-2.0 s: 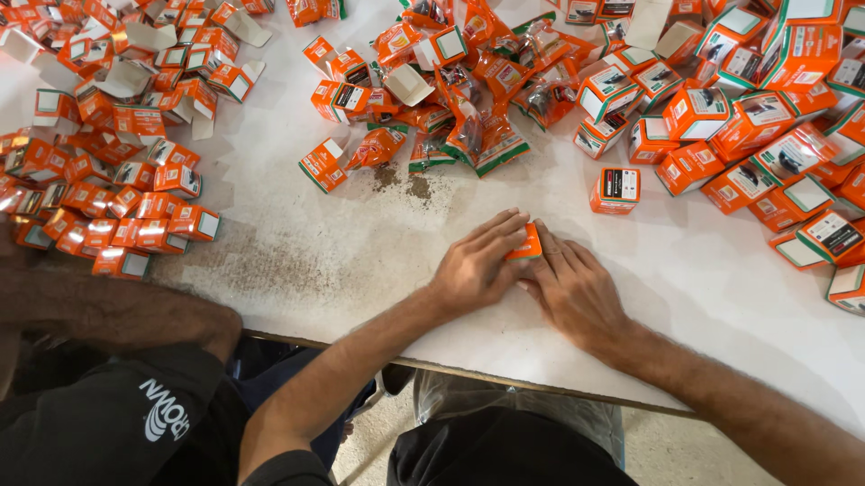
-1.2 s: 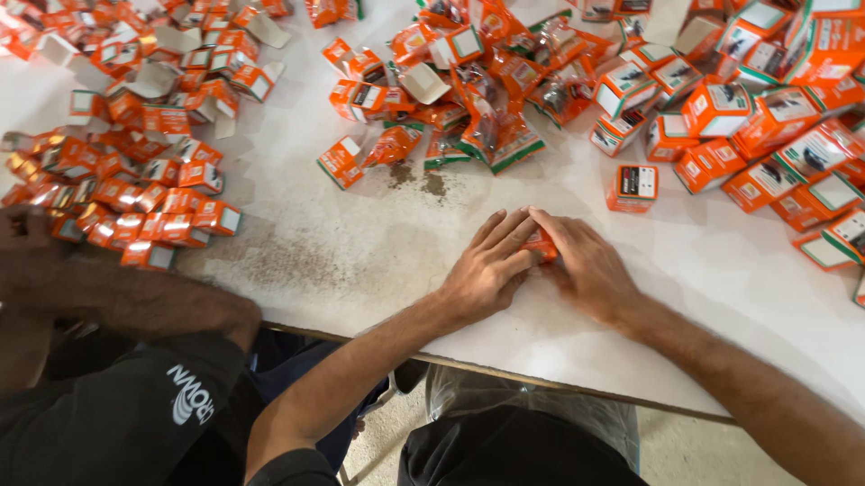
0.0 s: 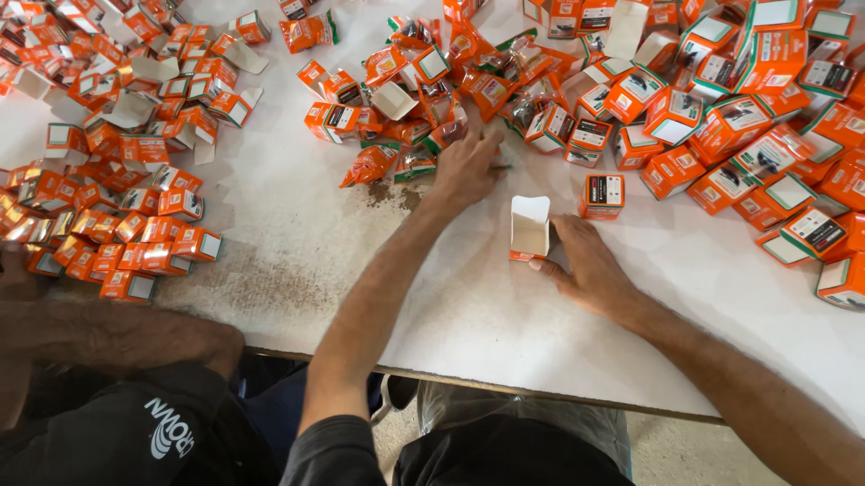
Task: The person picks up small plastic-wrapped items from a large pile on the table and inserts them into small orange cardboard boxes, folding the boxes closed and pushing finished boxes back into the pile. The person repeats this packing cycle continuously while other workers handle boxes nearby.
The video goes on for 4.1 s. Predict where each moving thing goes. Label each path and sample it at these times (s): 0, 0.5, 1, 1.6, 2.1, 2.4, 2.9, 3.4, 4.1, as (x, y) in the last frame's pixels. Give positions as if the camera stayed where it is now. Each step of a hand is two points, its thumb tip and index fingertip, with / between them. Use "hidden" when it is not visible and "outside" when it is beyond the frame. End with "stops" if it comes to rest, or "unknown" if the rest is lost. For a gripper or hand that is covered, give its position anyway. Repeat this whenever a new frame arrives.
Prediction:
small orange cardboard box: (528, 235) (530, 247) (522, 238) (520, 238) (515, 240) (518, 243) (519, 247) (519, 250) hidden
orange and green plastic packet: (487, 151) (524, 226) (518, 230) (513, 229) (510, 230) (515, 239) hidden hidden hidden
left hand: (500, 173)/(497, 138) (517, 253)/(530, 221) (525, 252)/(524, 224) (508, 241)/(483, 188) (514, 244)/(505, 236) (519, 232)/(517, 231) (519, 268)/(524, 241) (510, 275)/(516, 264) (587, 76)/(578, 57)
right hand: (531, 263)/(542, 220) (536, 265)/(536, 232) (523, 269)/(533, 226) (520, 267)/(531, 226) (534, 271)/(526, 235) (533, 271)/(529, 238) (532, 271)/(544, 235) (526, 276)/(535, 230) (545, 238)/(552, 193)

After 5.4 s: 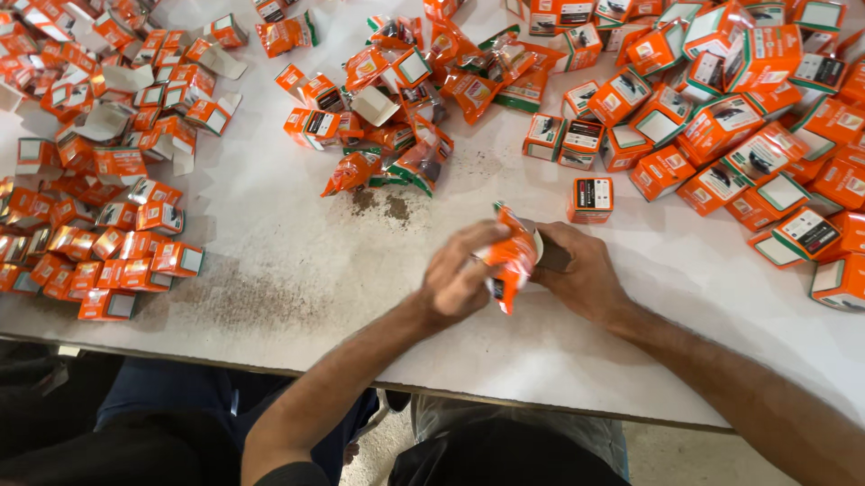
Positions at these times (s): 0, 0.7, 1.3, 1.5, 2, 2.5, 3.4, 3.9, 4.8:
small orange cardboard box: (530, 251) (525, 240) (515, 243) (517, 247) (521, 248) (527, 254) (677, 147) stops
orange and green plastic packet: (511, 257) (523, 239) (512, 241) (514, 246) hidden hidden hidden hidden hidden
small orange cardboard box: hidden hidden hidden hidden hidden hidden hidden (545, 177) (523, 232)
orange and green plastic packet: (472, 94) (472, 94) (472, 94) (472, 94) (472, 94) (472, 94) (472, 94) (472, 94) (477, 187)
orange box with black label: (591, 200) (591, 200) (591, 200) (591, 200) (591, 200) (591, 200) (623, 172) stops
left hand: (503, 257)/(493, 257) (528, 241)/(524, 226) (492, 240)/(513, 234) (520, 232)/(510, 237) (520, 269)/(522, 238) (512, 273)/(515, 265) (544, 26)/outside (539, 164)/(538, 159) (471, 195)/(467, 174)
right hand: (522, 276)/(528, 227) (524, 273)/(533, 222) (528, 276)/(524, 235) (528, 274)/(526, 241) (528, 268)/(555, 236) (530, 273)/(550, 237) (539, 237)/(546, 189) (554, 217)/(586, 173) (527, 264)/(535, 216)

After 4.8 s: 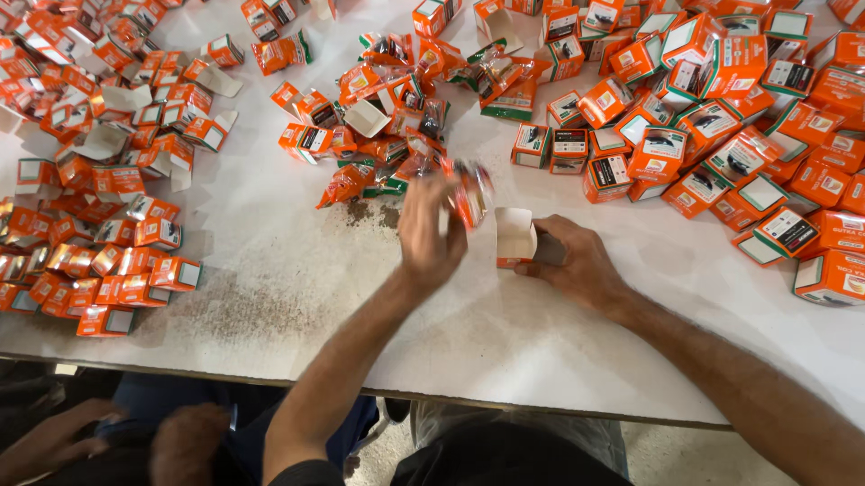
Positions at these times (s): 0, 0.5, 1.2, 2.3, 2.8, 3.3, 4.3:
small orange cardboard box: (515, 239) (516, 240) (513, 236) (521, 242) (517, 242) (521, 240) (615, 157)
orange and green plastic packet: (466, 196) (506, 236) (511, 230) (520, 251) hidden hidden hidden
small orange cardboard box: (365, 117) (365, 117) (365, 117) (365, 117) (365, 117) (365, 117) (521, 222)
left hand: (462, 204)/(457, 184) (511, 257)/(515, 230) (513, 232)/(513, 220) (508, 245)/(525, 218) (517, 256)/(515, 241) (504, 264)/(525, 247) (524, 215)/(517, 192)
right hand: (520, 270)/(526, 223) (517, 273)/(520, 224) (523, 274)/(538, 211) (523, 266)/(534, 240) (526, 269)/(541, 237) (525, 270)/(525, 243) (522, 265)/(539, 217)

